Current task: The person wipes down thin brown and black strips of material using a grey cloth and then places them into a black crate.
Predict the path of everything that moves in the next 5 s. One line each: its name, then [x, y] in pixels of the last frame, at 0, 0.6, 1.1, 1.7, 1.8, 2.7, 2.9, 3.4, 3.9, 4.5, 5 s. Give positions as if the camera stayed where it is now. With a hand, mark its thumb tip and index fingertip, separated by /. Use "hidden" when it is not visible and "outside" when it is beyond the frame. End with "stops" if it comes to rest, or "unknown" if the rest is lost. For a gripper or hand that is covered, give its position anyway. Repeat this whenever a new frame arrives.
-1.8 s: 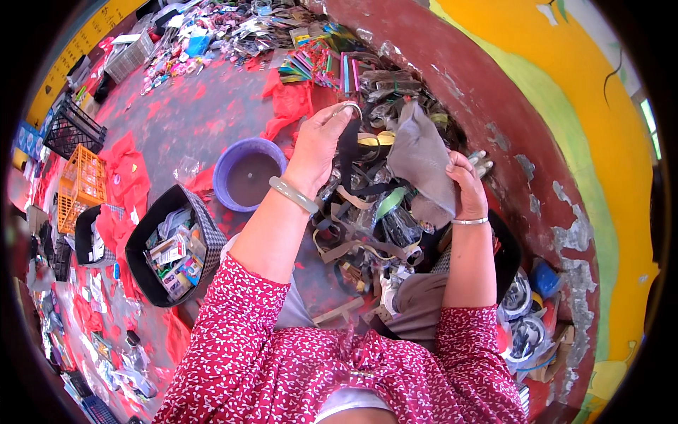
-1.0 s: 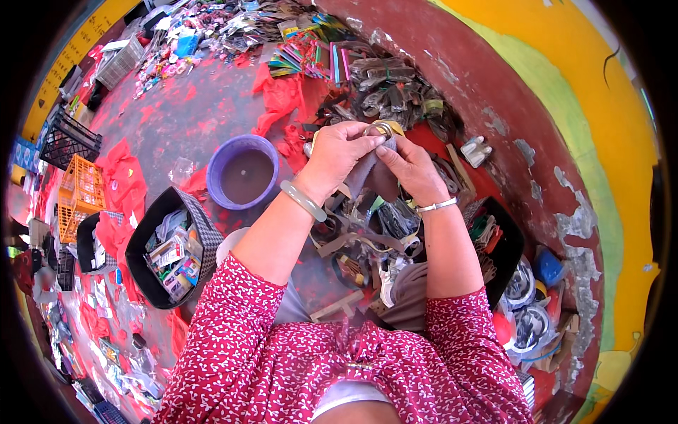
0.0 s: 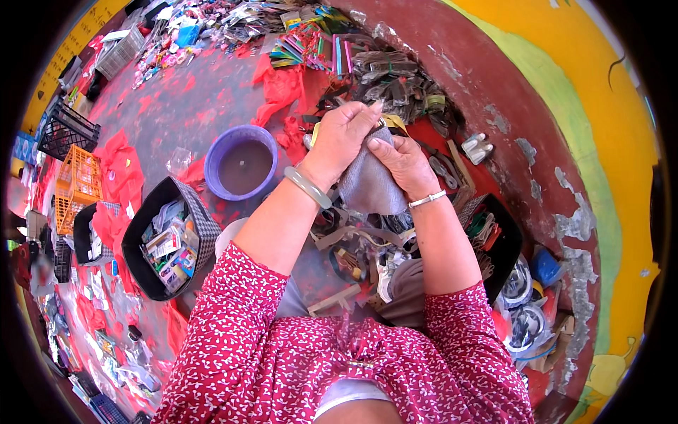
grey cloth: [371, 180] [365, 198] [367, 164] [377, 181] [373, 181] [371, 186] [376, 198] [392, 216] [389, 187] [392, 182] [372, 179]
black strap with metal ring: [375, 127] [351, 133] [349, 129] [370, 137] [375, 134] [369, 137] [366, 138] [364, 142] [386, 131] [394, 135] [363, 123]
left hand: [375, 109]/[377, 123] [346, 85]/[346, 94] [341, 80]/[343, 92] [376, 108]/[366, 124] [380, 115]/[371, 128] [368, 109]/[363, 125] [361, 97]/[360, 116] [344, 80]/[345, 92] [340, 103]/[370, 112] [392, 118]/[411, 142] [360, 93]/[378, 108]
right hand: [370, 143]/[361, 143] [362, 166]/[354, 174] [396, 136]/[367, 134] [386, 154]/[370, 134] [380, 148]/[368, 135] [372, 146]/[364, 149] [374, 159]/[367, 162] [390, 188]/[384, 194] [397, 155]/[386, 155] [401, 152]/[386, 149] [372, 146]/[360, 147]

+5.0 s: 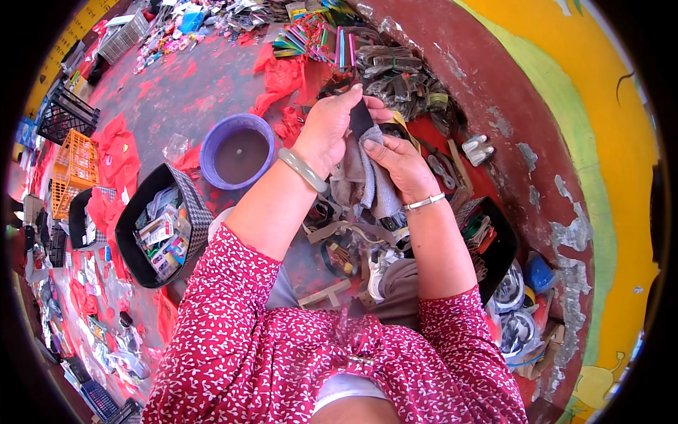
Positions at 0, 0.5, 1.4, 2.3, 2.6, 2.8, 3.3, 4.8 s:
grey cloth: [367, 176] [372, 203] [388, 179] [410, 228] [439, 202] [456, 160] [390, 103] [435, 144]
black strap with metal ring: [360, 118] [344, 126] [384, 126] [343, 134] [353, 118] [345, 117] hidden [349, 117]
left hand: [359, 86]/[377, 102] [319, 73]/[340, 77] [377, 96]/[404, 115] [269, 61]/[287, 57] [253, 50]/[272, 41] [266, 48]/[291, 41] [329, 75]/[401, 88] [336, 77]/[359, 77]
right hand: [368, 142]/[356, 142] [367, 178]/[363, 184] [394, 145]/[380, 143] [408, 215]/[412, 218] [461, 180]/[453, 180] [483, 157]/[474, 153] [364, 140]/[373, 107] [476, 127]/[446, 101]

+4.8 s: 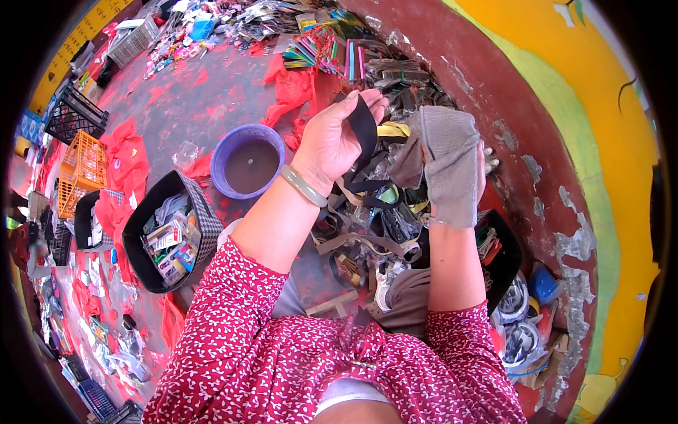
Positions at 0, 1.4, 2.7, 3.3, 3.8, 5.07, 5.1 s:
grey cloth: [445, 159] [382, 189] [392, 187] [382, 167] [371, 173] [396, 179] [401, 174]
black strap with metal ring: [363, 132] [385, 134] [392, 132] [366, 116] [372, 126] stops
left hand: [352, 94]/[373, 93] [387, 114]/[403, 126] [381, 100]/[409, 115] [349, 82]/[377, 91] [372, 105]/[388, 116] [359, 96]/[388, 99] [353, 94]/[381, 94]
right hand: [484, 143]/[456, 117] [388, 150]/[377, 147] [402, 155]/[392, 156] [388, 132]/[379, 134] [373, 141]/[365, 138] [413, 150]/[405, 150] [420, 145]/[412, 145]

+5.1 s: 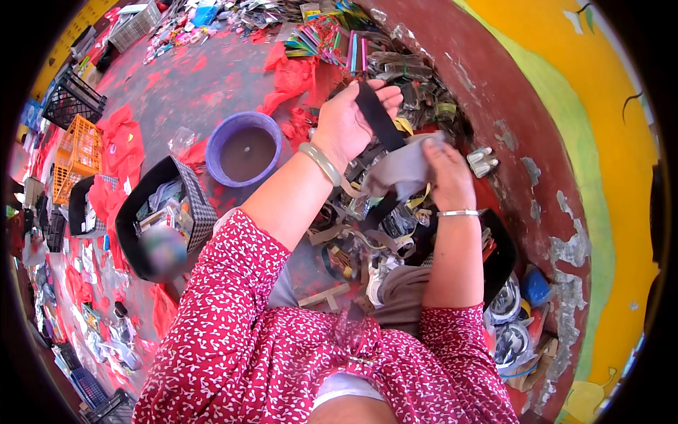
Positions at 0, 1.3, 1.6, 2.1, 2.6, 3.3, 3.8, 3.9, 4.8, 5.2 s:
grey cloth: [400, 167] [396, 147] [387, 104] [452, 125] [406, 150] [395, 167] [386, 181] [383, 181] [382, 215] [398, 214]
black strap with metal ring: [378, 117] [371, 202] [373, 94] [384, 142] [394, 122] [401, 117] [388, 130] [386, 127] [369, 139] [397, 140]
left hand: [354, 83]/[384, 85] [372, 94]/[427, 124] [335, 72]/[394, 91] [366, 85]/[398, 96] [403, 110]/[420, 113] [408, 127]/[422, 125] [390, 110]/[405, 126] [386, 104]/[401, 118] [353, 76]/[371, 89] [351, 82]/[385, 101]
right hand: [421, 139]/[413, 139] [398, 128]/[400, 106] [366, 156]/[370, 128] [501, 133]/[485, 114] [436, 134]/[417, 118] [409, 140]/[399, 131] [383, 146]/[379, 142] [381, 142]/[376, 140] [377, 193]/[372, 195] [404, 181]/[397, 181]

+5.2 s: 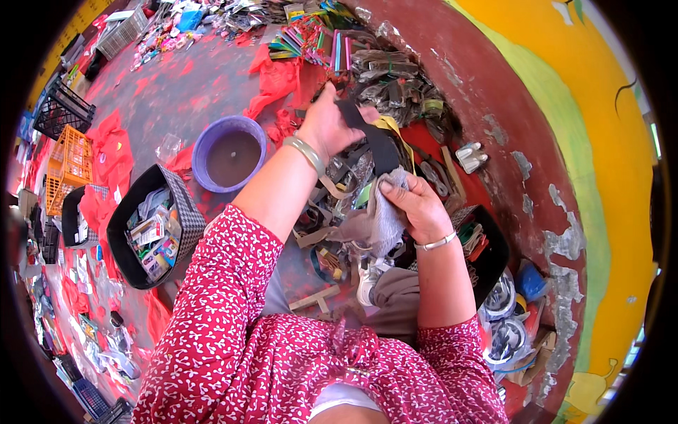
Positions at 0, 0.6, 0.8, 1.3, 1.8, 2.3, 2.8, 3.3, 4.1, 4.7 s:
grey cloth: [379, 217] [380, 188] [373, 192] [408, 133] [400, 134] [422, 144] [396, 179] [385, 183] [375, 183] [365, 213]
black strap with metal ring: [377, 141] [380, 138] [369, 132] [367, 115] [386, 203] [379, 165] [381, 123] [374, 121] [375, 126] [336, 128]
left hand: [329, 83]/[365, 101] [372, 106]/[405, 135] [363, 97]/[393, 109] [344, 83]/[383, 88] [385, 128]/[409, 127] [373, 108]/[400, 109] [395, 136]/[409, 122] [387, 121]/[405, 124] [379, 103]/[397, 116] [320, 66]/[339, 74]
right hand: [385, 184]/[377, 183] [379, 157]/[373, 155] [370, 165]/[364, 162] [405, 144]/[411, 118] [407, 122]/[410, 106] [457, 122]/[430, 111] [401, 146]/[396, 135] [391, 144]/[381, 137] [374, 150]/[365, 144] [354, 189]/[348, 188]

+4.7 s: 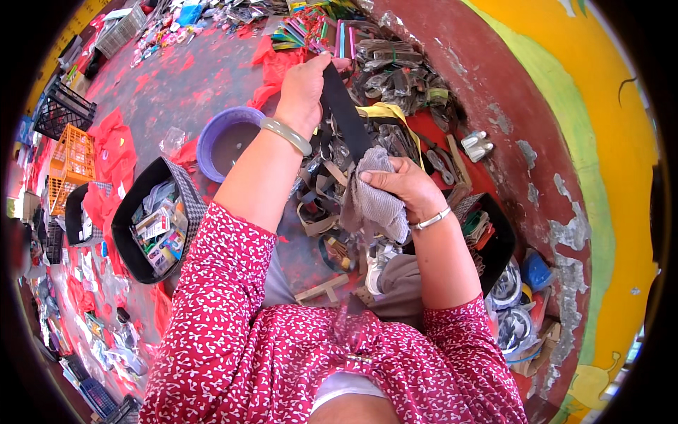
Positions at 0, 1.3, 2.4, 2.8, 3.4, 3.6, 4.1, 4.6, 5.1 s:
grey cloth: [376, 197] [381, 172] [402, 129] [417, 159] [383, 150] [380, 156] [425, 105] [336, 100] [423, 136]
black strap with metal ring: [345, 113] [367, 107] [396, 155] [406, 173] [386, 158] [378, 152] [359, 139] [315, 77] [331, 108]
left hand: [327, 52]/[347, 61] [351, 57]/[388, 66] [385, 109]/[426, 127] [429, 199]/[419, 197] [395, 188]/[412, 180] [388, 212]/[391, 198] [323, 76]/[378, 88] [294, 66]/[346, 67] [296, 51]/[329, 48]
right hand: [365, 173]/[359, 173] [389, 146]/[378, 145] [394, 122]/[394, 127] [401, 125]/[399, 138] [381, 138]/[379, 138] [370, 157]/[380, 155] [441, 98]/[439, 84] [323, 140]/[331, 106] [485, 115]/[445, 93]

